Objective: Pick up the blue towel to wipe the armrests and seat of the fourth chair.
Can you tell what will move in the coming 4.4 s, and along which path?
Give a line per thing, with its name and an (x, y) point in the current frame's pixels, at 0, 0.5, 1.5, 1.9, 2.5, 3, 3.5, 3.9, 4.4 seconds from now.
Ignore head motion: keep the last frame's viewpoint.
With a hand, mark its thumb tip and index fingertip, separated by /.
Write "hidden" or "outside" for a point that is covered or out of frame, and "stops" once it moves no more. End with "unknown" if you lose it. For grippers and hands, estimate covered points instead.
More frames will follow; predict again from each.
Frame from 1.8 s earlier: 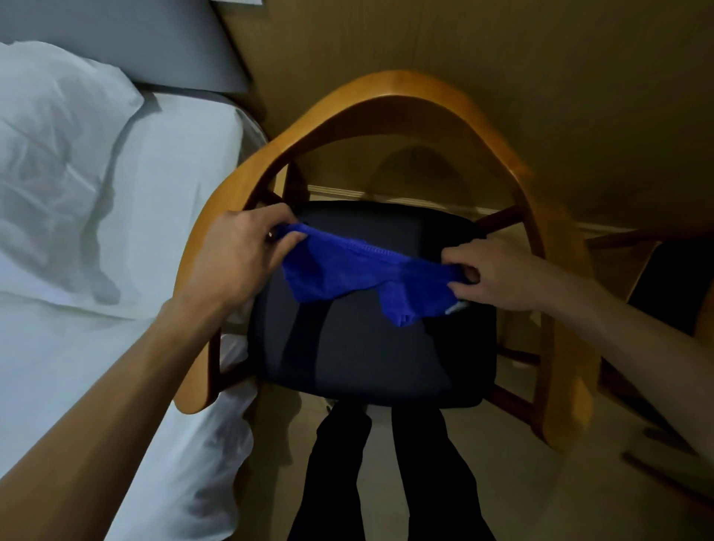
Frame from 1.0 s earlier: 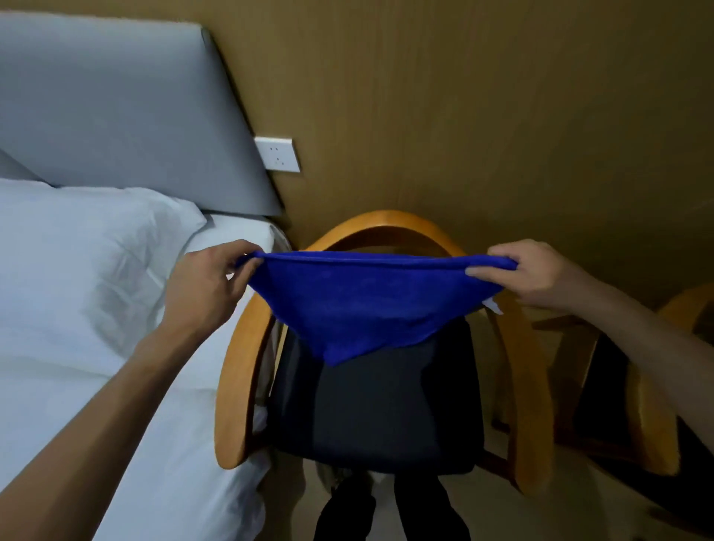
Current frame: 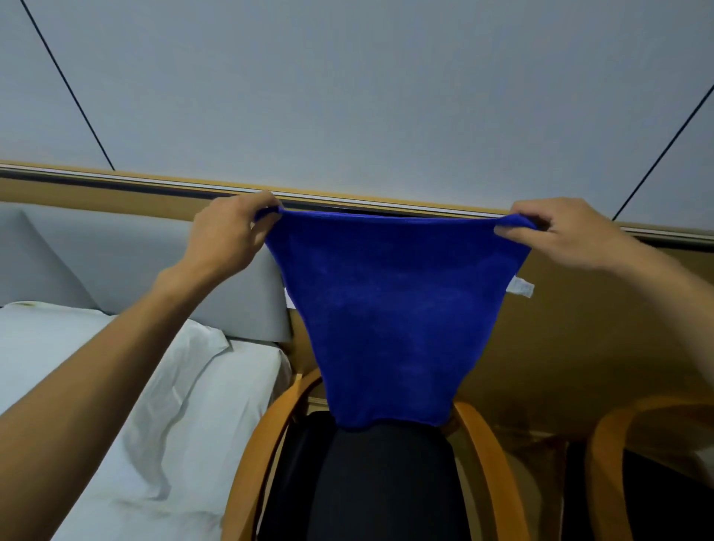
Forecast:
blue towel: (393, 310) (385, 420) (382, 458) (379, 463) stops
left hand: (273, 210)/(278, 212) (292, 401)/(295, 403) (321, 439)/(326, 437) (336, 418)/(334, 398) (335, 536)/(342, 502) (334, 531)/(339, 495) (330, 530)/(333, 506) (329, 533)/(333, 506) (328, 523)/(332, 512)
right hand: (497, 226)/(513, 240) (470, 433)/(483, 444) (437, 450)/(441, 454) (422, 431)/(430, 413) (429, 535)/(426, 527) (430, 534)/(426, 530) outside (434, 527)/(428, 526) (438, 536)/(431, 539)

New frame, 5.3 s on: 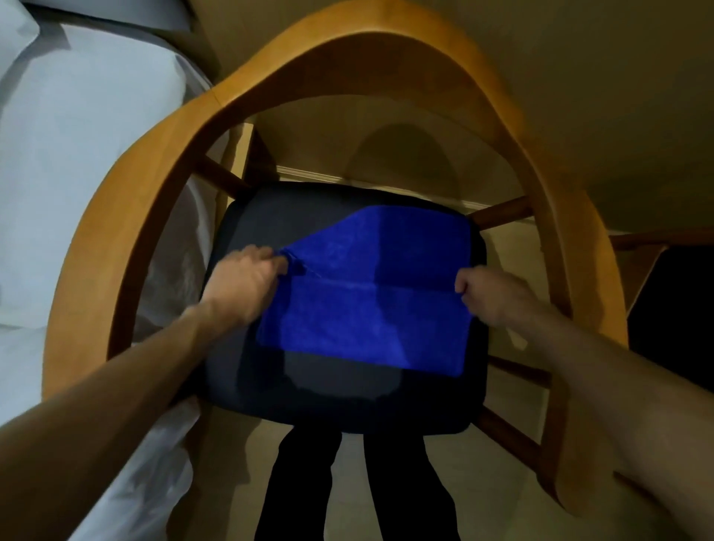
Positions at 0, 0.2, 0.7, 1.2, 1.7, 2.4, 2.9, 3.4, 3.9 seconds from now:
blue towel: (374, 296) (374, 274) (377, 267) (379, 227) (379, 219) (369, 188) (355, 248) (344, 285) (327, 253)
left hand: (281, 279)/(291, 264) (291, 220)/(298, 203) (303, 330)/(317, 282) (307, 201)/(315, 166) (360, 256)/(364, 207) (374, 197)/(360, 204) (343, 278)/(338, 273) (320, 330)/(317, 307) (263, 325)/(260, 312)
right hand: (467, 298)/(459, 300) (480, 243)/(469, 238) (440, 338)/(431, 304) (453, 232)/(465, 209) (383, 246)/(388, 193) (375, 173)/(375, 167) (380, 273)/(388, 296) (332, 291)/(370, 246) (323, 270)/(322, 210)

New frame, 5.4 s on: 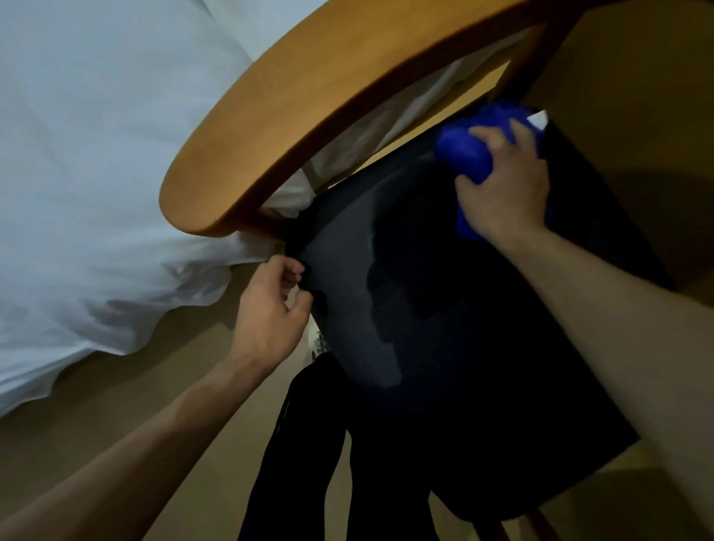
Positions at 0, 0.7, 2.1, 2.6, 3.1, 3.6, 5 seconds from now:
blue towel: (485, 156) (413, 210) (391, 166) (486, 149) (395, 246) (586, 194) (380, 392)
left hand: (302, 290)/(303, 270) (300, 294)/(303, 279) (274, 268)/(289, 270) (359, 240)/(360, 245) (356, 244)/(363, 222) (320, 292)/(333, 273) (254, 376)/(259, 354)
right hand: (461, 178)/(479, 126) (413, 240)/(400, 180) (367, 184)/(369, 148) (474, 180)/(477, 117) (371, 291)/(368, 244) (561, 218)/(626, 139) (379, 441)/(354, 429)

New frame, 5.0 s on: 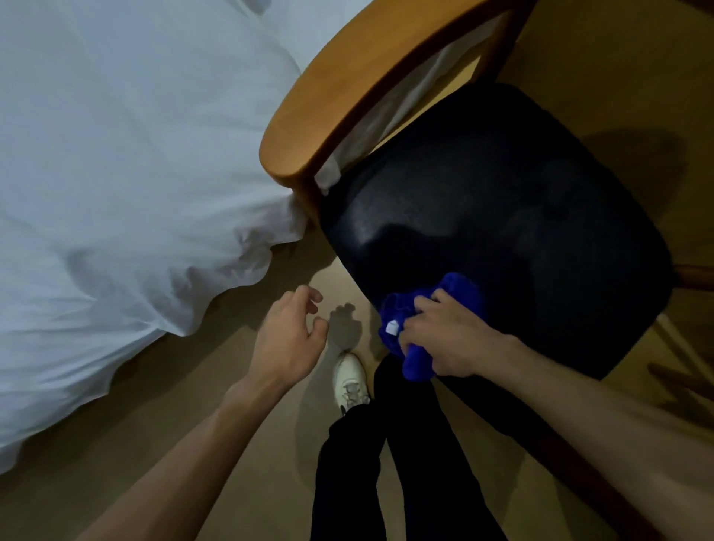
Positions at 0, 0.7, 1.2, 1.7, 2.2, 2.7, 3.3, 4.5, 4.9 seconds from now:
blue towel: (424, 318) (441, 331) (587, 153) (477, 266) (605, 186) (438, 313) (400, 224) (458, 346) (659, 240)
left hand: (321, 313)/(321, 296) (332, 304)/(335, 282) (463, 242)/(469, 224) (439, 275)/(449, 254) (421, 257)/(436, 234) (389, 318)/(398, 299) (326, 301)/(334, 285) (393, 262)/(399, 250) (541, 254)/(549, 243)
right hand: (430, 357)/(406, 353) (446, 362)/(416, 337) (569, 176)/(609, 107) (458, 297)/(462, 264) (585, 193)/(609, 154) (426, 335)/(422, 302) (386, 248)/(379, 211) (455, 382)/(432, 348) (633, 260)/(672, 203)

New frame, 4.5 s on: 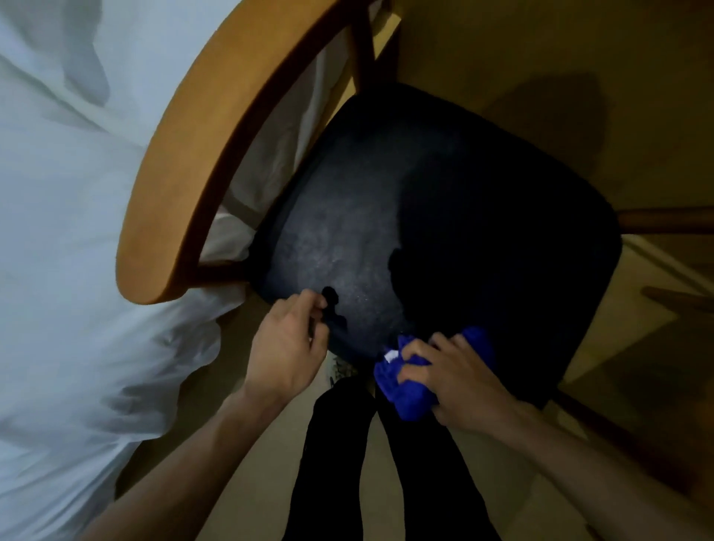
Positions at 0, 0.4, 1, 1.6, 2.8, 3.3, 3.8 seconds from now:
blue towel: (422, 371) (589, 208) (482, 369) (542, 204) (597, 228) (560, 323) (649, 210)
left hand: (322, 319)/(326, 303) (470, 262)/(476, 246) (458, 289)/(464, 272) (460, 232)/(466, 218) (500, 238)/(515, 222) (512, 265)/(534, 256) (509, 289)/(533, 285)
right hand: (428, 410)/(397, 381) (570, 233)/(589, 167) (469, 380)/(462, 334) (526, 226)/(524, 188) (591, 260)/(606, 209) (542, 338)/(559, 299) (625, 246)/(657, 200)

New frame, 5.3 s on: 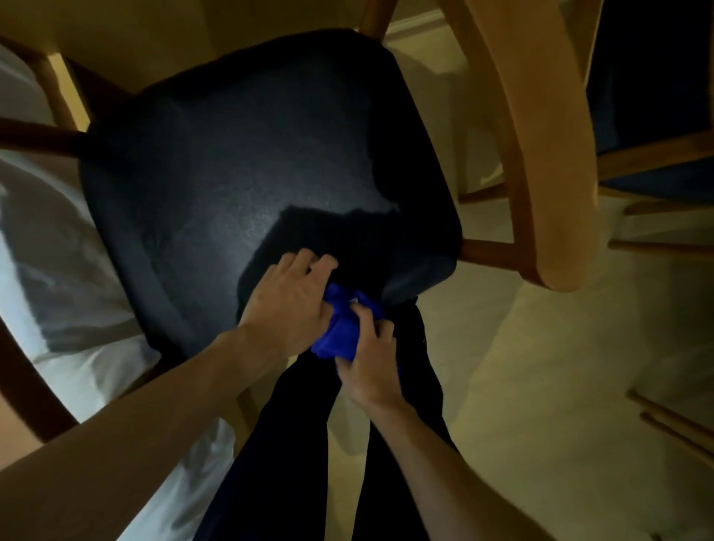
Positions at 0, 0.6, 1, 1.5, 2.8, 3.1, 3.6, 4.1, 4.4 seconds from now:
blue towel: (346, 321) (411, 261) (356, 290) (372, 267) (429, 170) (420, 182) (199, 268) (172, 341) (113, 118)
left hand: (325, 300)/(333, 260) (301, 323)/(305, 287) (276, 325)/(276, 291) (266, 321)/(260, 304) (305, 281)/(293, 225) (267, 287)/(253, 236) (209, 386)/(160, 358) (214, 399)/(170, 368) (192, 351)/(139, 325)
right hand: (334, 353)/(352, 299) (388, 287)/(414, 242) (356, 322)/(371, 276) (355, 294)/(385, 254) (411, 198)/(447, 140) (399, 198)/(427, 156) (185, 300)/(186, 247) (187, 339)/(148, 325) (137, 158)/(101, 95)

